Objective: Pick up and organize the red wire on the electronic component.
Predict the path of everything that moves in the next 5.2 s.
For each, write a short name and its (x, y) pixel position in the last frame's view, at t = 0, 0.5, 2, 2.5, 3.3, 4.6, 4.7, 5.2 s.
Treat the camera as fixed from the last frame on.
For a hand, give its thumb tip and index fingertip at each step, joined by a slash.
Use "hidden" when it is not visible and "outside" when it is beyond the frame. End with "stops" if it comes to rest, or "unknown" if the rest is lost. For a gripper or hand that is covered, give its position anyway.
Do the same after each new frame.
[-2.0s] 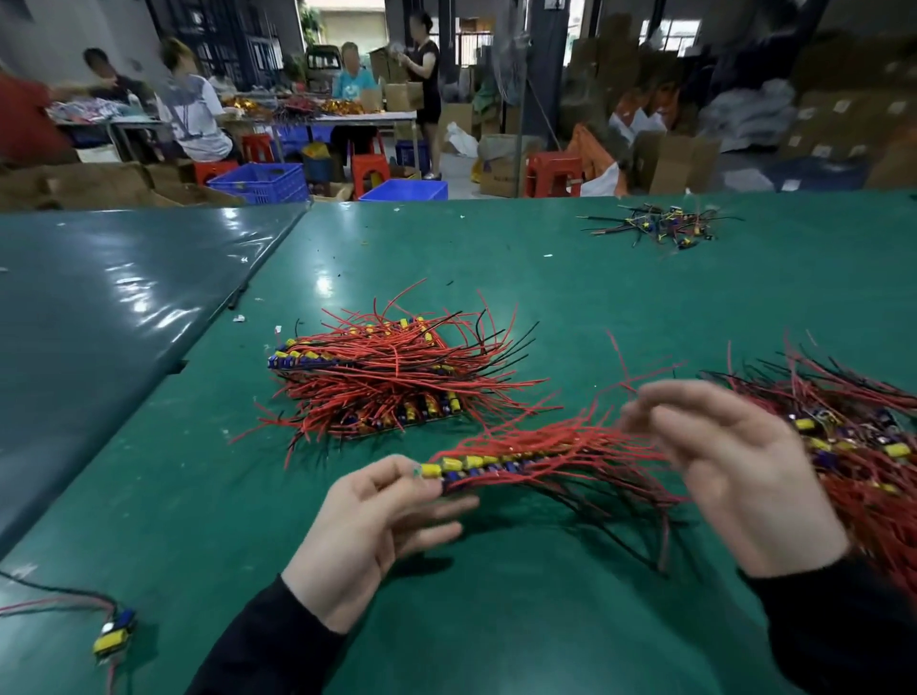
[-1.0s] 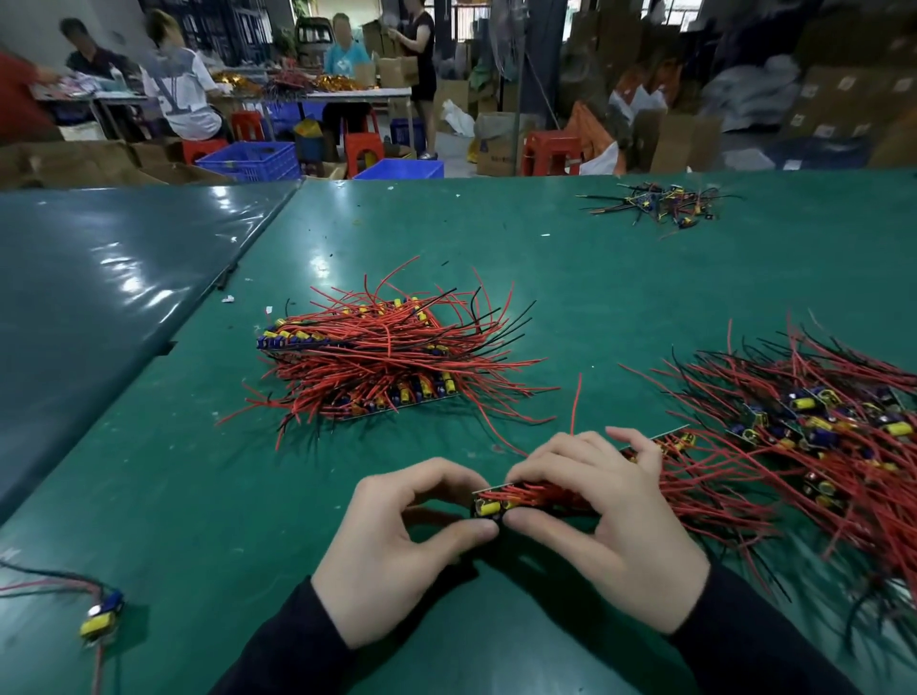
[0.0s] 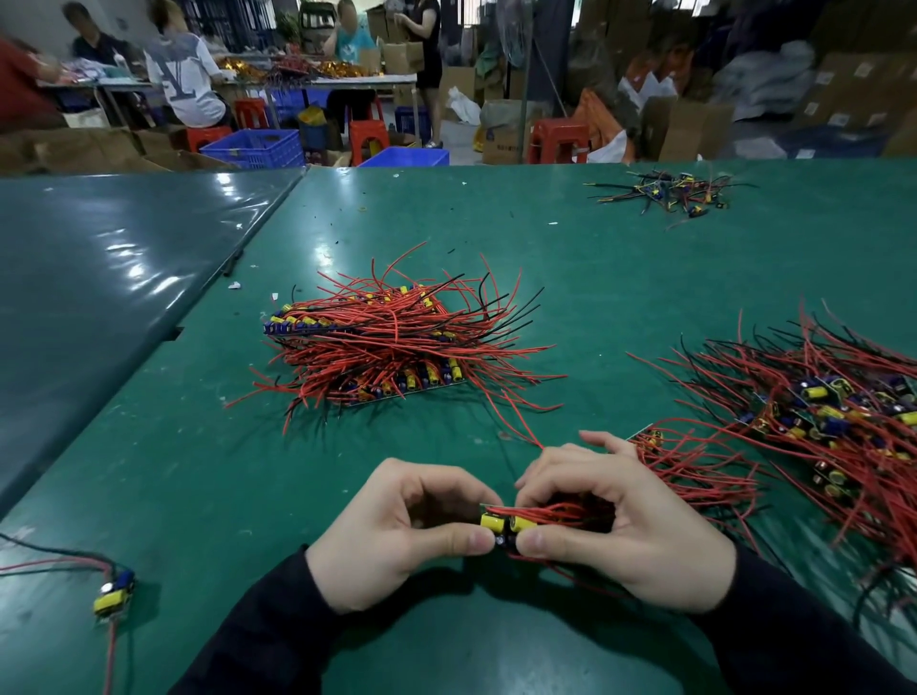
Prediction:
strip of joined circuit boards with red wires: (602, 492) (600, 494) (610, 469) stops
small yellow-blue circuit board with red wires: (491, 524) (484, 526) hidden hidden (495, 544) (517, 572) (515, 576) (509, 588)
small yellow-blue circuit board with red wires: (521, 527) (519, 532) (506, 474) stops

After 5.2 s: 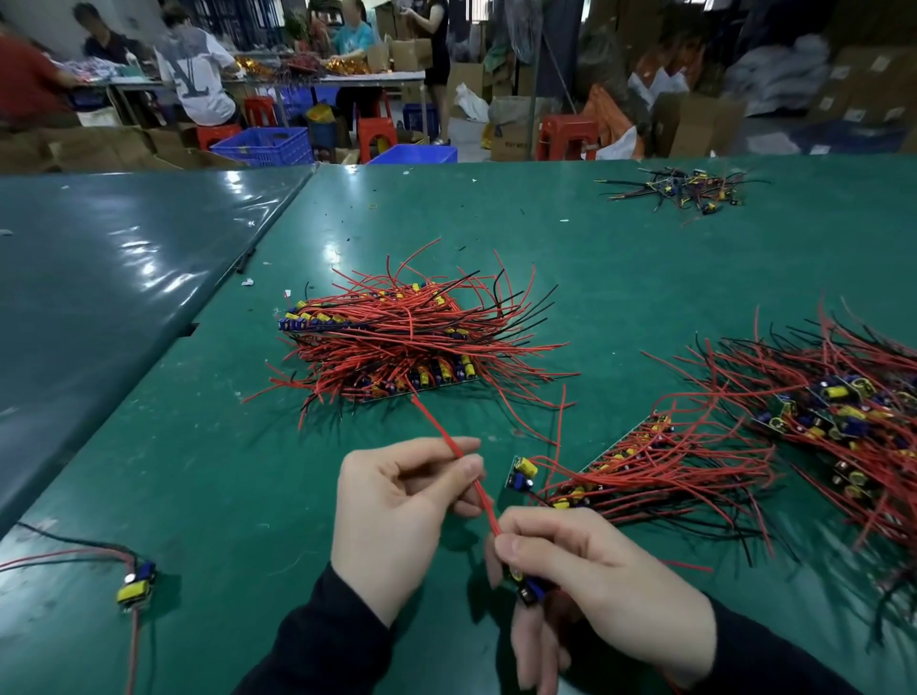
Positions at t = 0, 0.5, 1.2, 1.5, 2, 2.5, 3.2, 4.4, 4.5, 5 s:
small yellow-blue circuit board with red wires: (527, 585) (525, 600) (531, 594) (537, 594) (529, 614) (539, 481) (528, 494) (531, 534) (531, 535) (540, 537)
left hand: (477, 464)/(486, 449) (447, 448)/(462, 433) (411, 408)/(425, 406) (426, 414)/(439, 396) (398, 401)/(411, 391) (549, 530)/(548, 516) (425, 495)/(460, 495) (508, 538)/(530, 482) (511, 535)/(527, 492) (537, 511)/(545, 505)
right hand: (482, 531)/(495, 580) (483, 545)/(489, 591) (488, 556)/(499, 608) (496, 560)/(502, 613) (488, 556)/(457, 571) (552, 478)/(529, 452) (581, 518)/(550, 515) (502, 554)/(483, 558) (506, 560)/(489, 568) (512, 567)/(503, 570)

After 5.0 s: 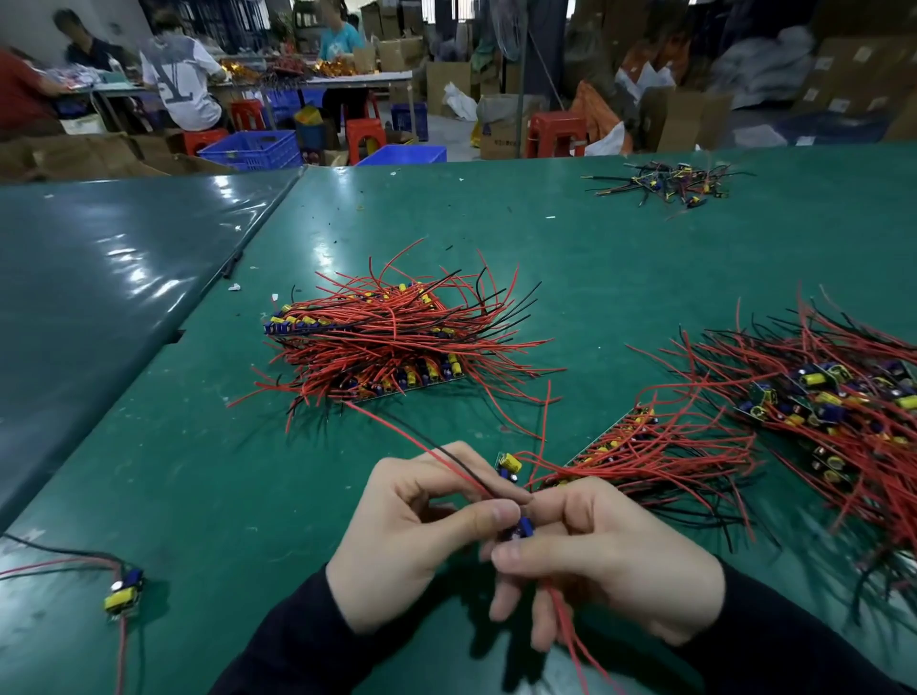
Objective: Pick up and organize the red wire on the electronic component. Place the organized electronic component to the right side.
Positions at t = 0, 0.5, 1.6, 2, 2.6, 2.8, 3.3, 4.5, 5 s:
small yellow-blue circuit board with red wires: (520, 530) (509, 517) (519, 534) (516, 550) (526, 568) (521, 585) (516, 596) (467, 519) hidden
left hand: (516, 505)/(525, 499) (501, 482)/(503, 492) (491, 484)/(512, 493) (489, 483)/(492, 512) (489, 477)/(500, 485) (476, 478)/(494, 495) (432, 445)/(443, 437) (343, 391)/(354, 385) (493, 481)/(498, 434)
right hand: (492, 560)/(484, 563) (477, 525)/(471, 534) (490, 522)/(496, 551) (486, 536)/(496, 564) (479, 531)/(504, 587) (481, 549)/(504, 601) (474, 562)/(501, 616) (523, 600)/(508, 647) unknown

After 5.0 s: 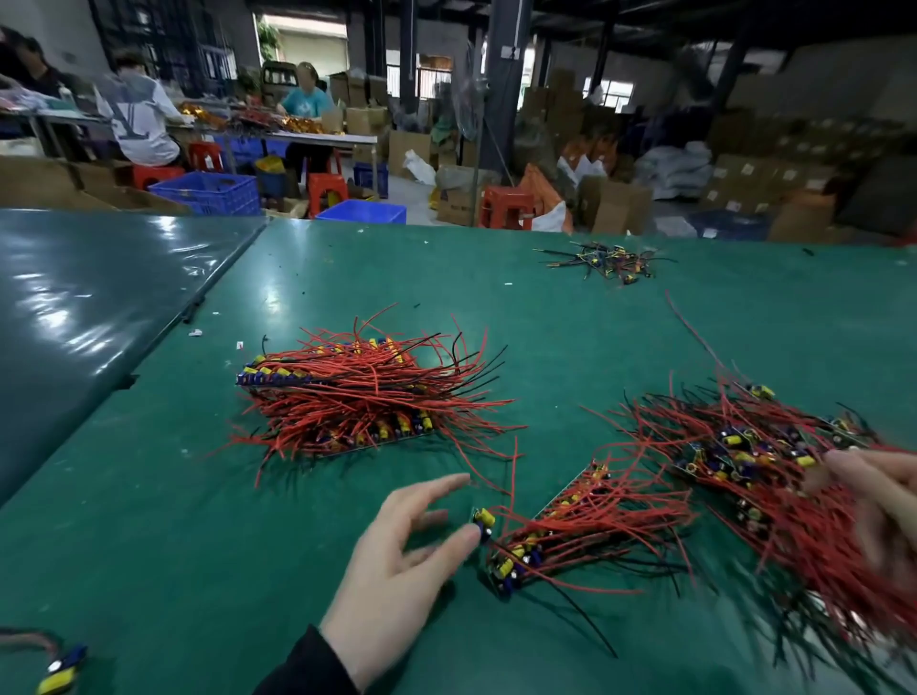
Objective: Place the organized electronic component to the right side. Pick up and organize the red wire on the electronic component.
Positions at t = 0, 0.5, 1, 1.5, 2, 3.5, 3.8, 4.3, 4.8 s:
small yellow-blue circuit board with red wires: (483, 523) (468, 528) (419, 513) (452, 525) (473, 528) (456, 537) (458, 562) (463, 571) (465, 574)
left hand: (470, 536)/(475, 489) (469, 532)/(469, 515) (444, 529)/(420, 493) (445, 508)/(458, 496) (461, 517)/(453, 518) (443, 513)/(430, 469) (445, 501)/(455, 478) (453, 518)/(457, 501) (457, 531)/(464, 533)

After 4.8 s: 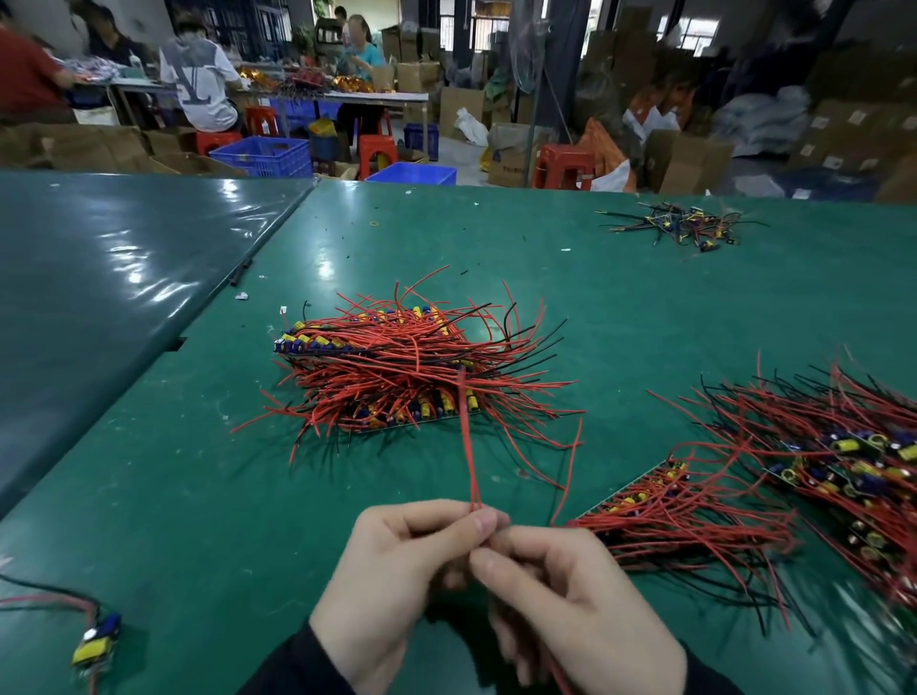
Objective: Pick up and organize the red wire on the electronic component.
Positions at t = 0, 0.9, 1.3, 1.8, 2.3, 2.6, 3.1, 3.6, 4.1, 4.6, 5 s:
small yellow-blue circuit board with red wires: (512, 588) (518, 603) (503, 619) (502, 616) (498, 629) (496, 633) (489, 663) (488, 657) (500, 648) (521, 521) (542, 505)
left hand: (505, 536)/(512, 536) (492, 576)/(489, 518) (477, 591)/(479, 523) (480, 542)/(490, 506) (454, 491)/(455, 480) (426, 478)/(431, 469) (404, 459)/(411, 449) (399, 444)/(384, 411) (424, 465)/(437, 461) (452, 500)/(487, 515) (482, 533)/(494, 515)
right hand: (466, 553)/(462, 595) (469, 531)/(455, 603) (459, 538)/(443, 590) (463, 541)/(460, 596) (452, 576)/(460, 631) (445, 577)/(461, 639) (443, 601)/(454, 665) (438, 599)/(450, 662) (445, 593)/(466, 660) (523, 521)/(519, 510) (494, 536)/(530, 500)

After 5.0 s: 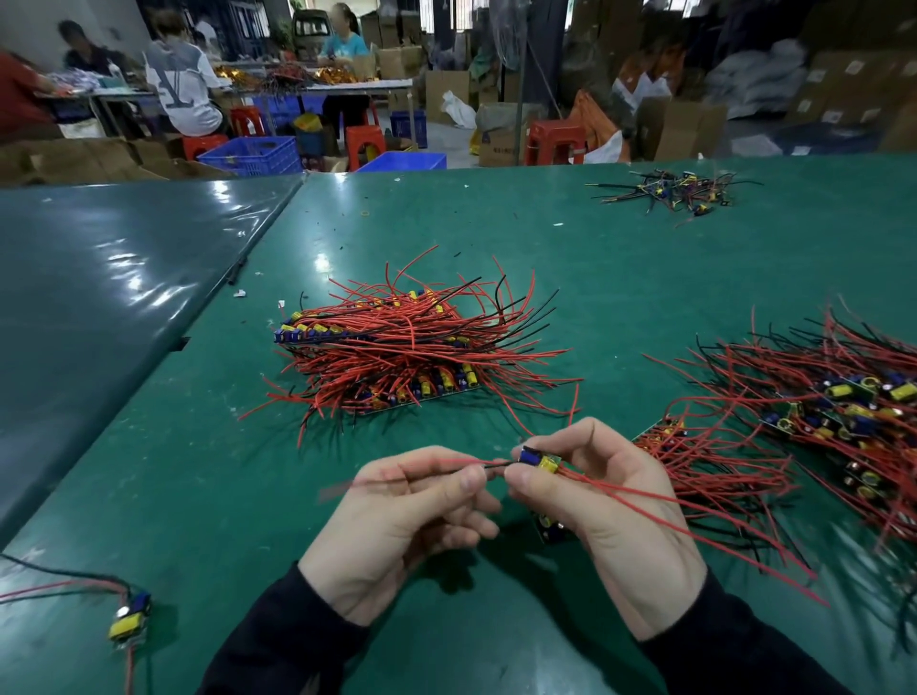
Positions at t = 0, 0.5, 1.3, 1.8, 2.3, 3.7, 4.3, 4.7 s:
small yellow-blue circuit board with red wires: (539, 463) (520, 470) (468, 482) (504, 498) (515, 513) (524, 536) (511, 568) (505, 577)
left hand: (482, 492)/(495, 477) (514, 487)/(509, 457) (456, 445)/(458, 464) (486, 471)/(499, 462) (492, 476)/(492, 474) (465, 461)/(482, 463) (439, 453)/(449, 452) (432, 446)/(434, 439)
right hand: (494, 494)/(529, 461) (508, 498)/(520, 468) (498, 515)/(493, 480) (486, 498)/(477, 518) (486, 489)/(482, 508) (487, 498)/(495, 531) (467, 532)/(481, 569) (461, 541)/(477, 582)

